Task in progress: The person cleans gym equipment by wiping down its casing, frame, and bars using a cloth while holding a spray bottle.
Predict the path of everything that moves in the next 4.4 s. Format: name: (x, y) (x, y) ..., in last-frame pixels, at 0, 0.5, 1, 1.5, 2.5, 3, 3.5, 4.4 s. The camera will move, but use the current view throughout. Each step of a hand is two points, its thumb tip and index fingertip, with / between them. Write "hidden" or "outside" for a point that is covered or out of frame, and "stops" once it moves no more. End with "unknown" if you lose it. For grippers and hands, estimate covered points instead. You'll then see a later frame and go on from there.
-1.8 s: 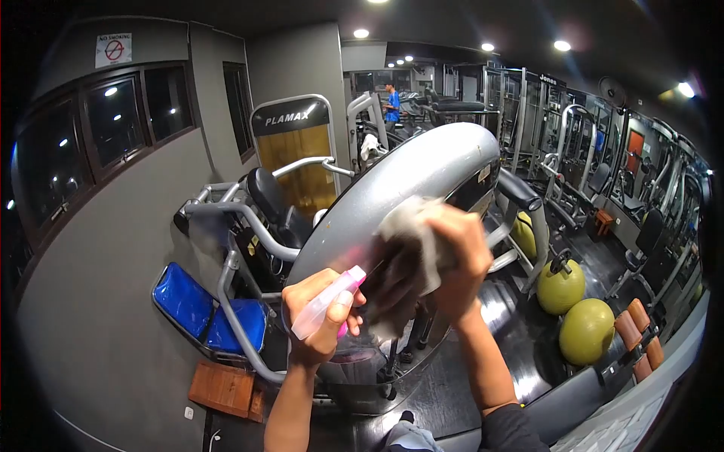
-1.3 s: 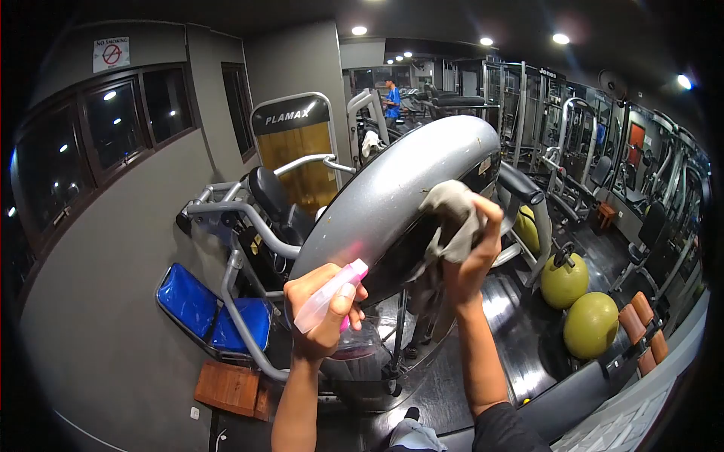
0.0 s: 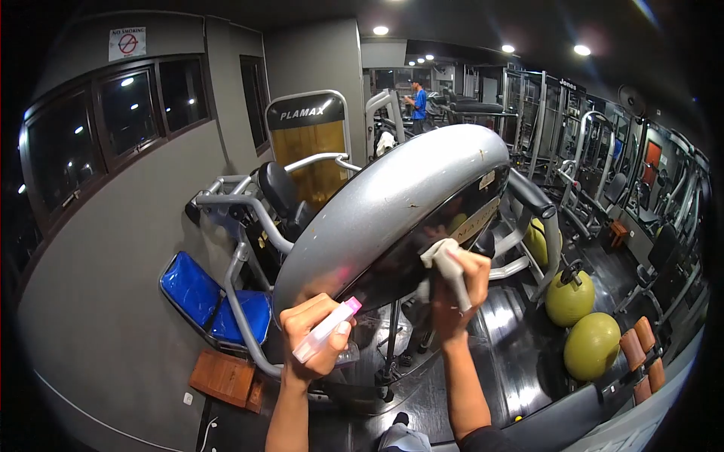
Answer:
clear spray bottle with pink nozzle: (328, 331) (344, 341) (351, 345) (350, 350) (299, 366) (290, 359) (282, 350) (263, 366)
gray cleaning cloth: (446, 269) (408, 300) (408, 314) (417, 311) (359, 333) (356, 316) (368, 254) (291, 325)
left hand: (348, 326)/(347, 317) (358, 333)/(360, 327) (365, 333)/(364, 328) (362, 341)/(362, 337) (316, 358)/(314, 360) (299, 347)/(309, 348) (289, 334)/(303, 334) (260, 347)/(278, 346)
right hand: (441, 269)/(448, 250) (403, 305)/(415, 286) (405, 312)/(415, 294) (410, 306)/(429, 285) (362, 326)/(360, 306) (374, 305)/(367, 284) (372, 241)/(373, 197) (312, 331)/(286, 304)

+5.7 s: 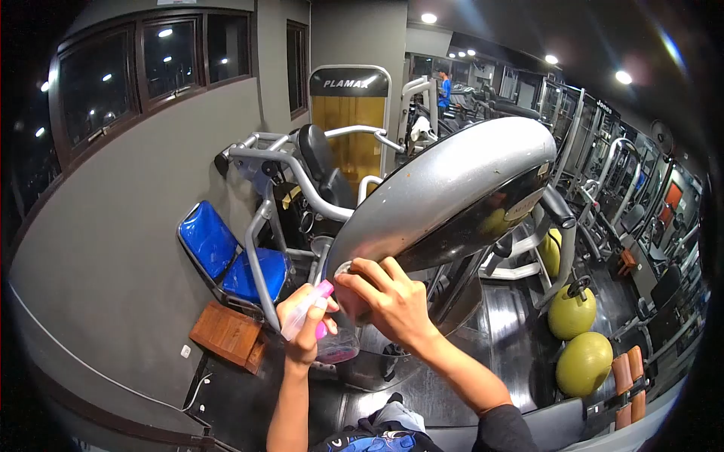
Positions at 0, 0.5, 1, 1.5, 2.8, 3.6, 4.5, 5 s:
clear spray bottle with pink nozzle: (319, 323) (298, 345) (295, 344) (279, 329) (280, 332) (286, 344) stops
gray cleaning cloth: (348, 289) (340, 302) (346, 304) (351, 306) (367, 307) (344, 316) (360, 322) (351, 333)
left hand: (321, 302)/(333, 301) (294, 323)/(307, 320) (293, 319)/(305, 326) (270, 305)/(284, 305) (281, 307)/(297, 307) (283, 321)/(296, 319) (284, 326)/(297, 324) unknown
right hand: (362, 296)/(347, 275) (349, 298)/(331, 278) (324, 272)/(325, 263) (311, 300)/(319, 298) (361, 297)/(386, 291) (336, 311)/(356, 303) (352, 316)/(361, 309) (342, 332)/(354, 318)

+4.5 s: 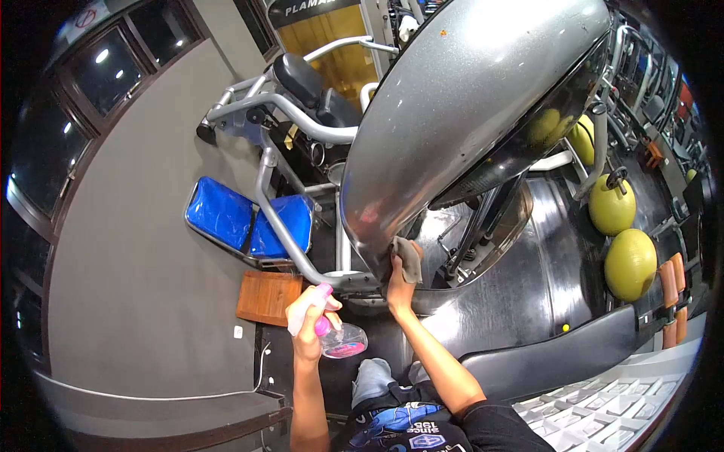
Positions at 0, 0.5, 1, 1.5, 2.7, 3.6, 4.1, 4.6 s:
clear spray bottle with pink nozzle: (326, 327) (331, 324) (336, 321) (336, 322) (339, 323) (346, 321) (342, 302) (314, 250)
gray cleaning cloth: (406, 260) (398, 273) (403, 277) (383, 279) (403, 269) (398, 282) (406, 280) (406, 303)
right hand: (395, 256)/(404, 243) (388, 274)/(398, 255) (399, 270)/(404, 253) (382, 283)/(386, 265) (403, 258)/(401, 252) (389, 274)/(392, 269) (397, 273)/(393, 275) (394, 296)/(406, 294)

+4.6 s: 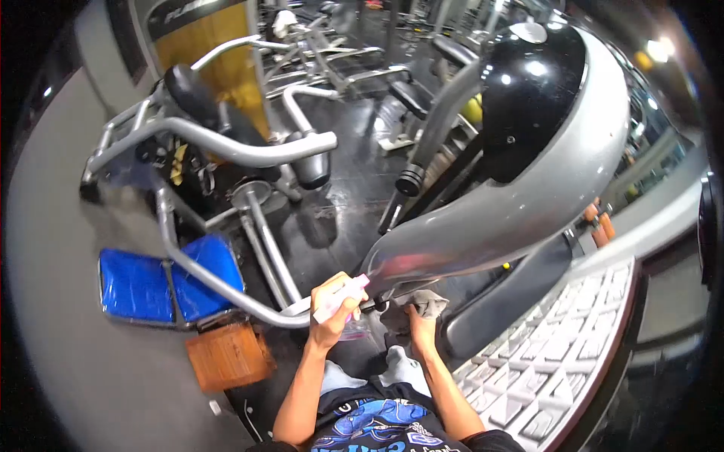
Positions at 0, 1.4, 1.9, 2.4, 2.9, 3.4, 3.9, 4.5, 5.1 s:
clear spray bottle with pink nozzle: (345, 305) (289, 345) (285, 263) (314, 238) (312, 223) (306, 228) (300, 224) (304, 219) (323, 246)
gray cleaning cloth: (416, 307) (466, 356) (450, 288) (430, 249) (437, 232) (433, 208) (419, 205) (470, 265) (425, 283)
left hand: (354, 290)/(362, 292) (311, 335)/(323, 336) (307, 246)/(322, 255) (339, 226)/(348, 239) (336, 211)/(341, 225) (328, 213)/(336, 228) (323, 210)/(329, 221) (327, 210)/(331, 220) (347, 234)/(349, 247)
right hand: (404, 306)/(410, 300) (454, 359)/(471, 355) (452, 284)/(479, 290) (429, 274)/(446, 241) (435, 267)/(454, 225) (437, 238)/(454, 201) (431, 232)/(437, 195) (458, 294)/(481, 272) (415, 287)/(440, 297)

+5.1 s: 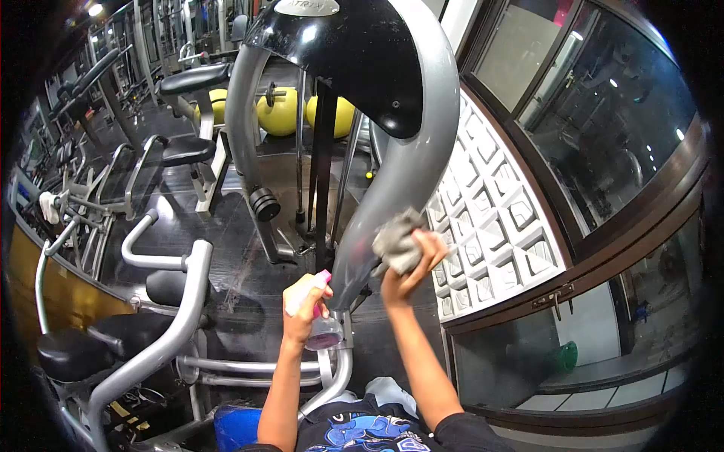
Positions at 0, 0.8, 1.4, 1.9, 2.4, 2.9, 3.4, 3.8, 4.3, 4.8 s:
clear spray bottle with pink nozzle: (317, 311) (303, 320) (286, 325) (278, 334) (308, 328) (314, 331) (311, 335) (309, 334) (300, 340) (285, 338)
gray cleaning cloth: (398, 241) (342, 282) (325, 266) (330, 289) (358, 316) (351, 307) (362, 304) (345, 313) (326, 311) (320, 307)
left hand: (320, 283)/(329, 288) (303, 295)/(313, 296) (281, 300)/(291, 300) (276, 311)/(286, 311) (316, 308)/(320, 315) (320, 311)/(323, 317) (317, 313)/(321, 322) (315, 311)/(317, 322) (304, 318)/(308, 327) (288, 316)/(294, 319)
right hand: (396, 249)/(416, 235) (356, 292)/(345, 279) (334, 258)/(332, 244) (339, 301)/(324, 294) (360, 320)/(370, 307) (347, 307)/(363, 297) (365, 299)/(373, 291) (350, 309)/(360, 303) (341, 300)/(335, 296) (330, 303)/(322, 297)

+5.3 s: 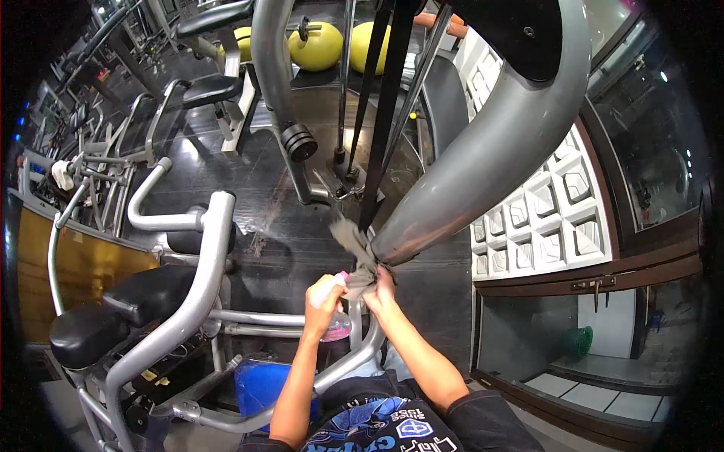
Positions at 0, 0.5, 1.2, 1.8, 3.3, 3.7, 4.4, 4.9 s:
clear spray bottle with pink nozzle: (333, 307) (361, 318) (384, 324) (401, 372) (376, 357) stops
gray cleaning cloth: (358, 260) (428, 299) (432, 283) (394, 303) (398, 313) (377, 284) (373, 279) (373, 295)
left hand: (340, 283)/(344, 289) (375, 295)/(373, 308) (383, 299)/(382, 310) (387, 352)/(394, 354) (379, 338)/(381, 337) (378, 339)/(380, 336) (379, 339)/(382, 339) (381, 339)/(382, 343)
right hand: (374, 263)/(363, 260) (447, 282)/(429, 280) (430, 275)/(423, 270) (388, 306)/(392, 293) (393, 309)/(397, 307) (382, 294)/(383, 283) (366, 281)/(363, 279) (370, 294)/(369, 289)

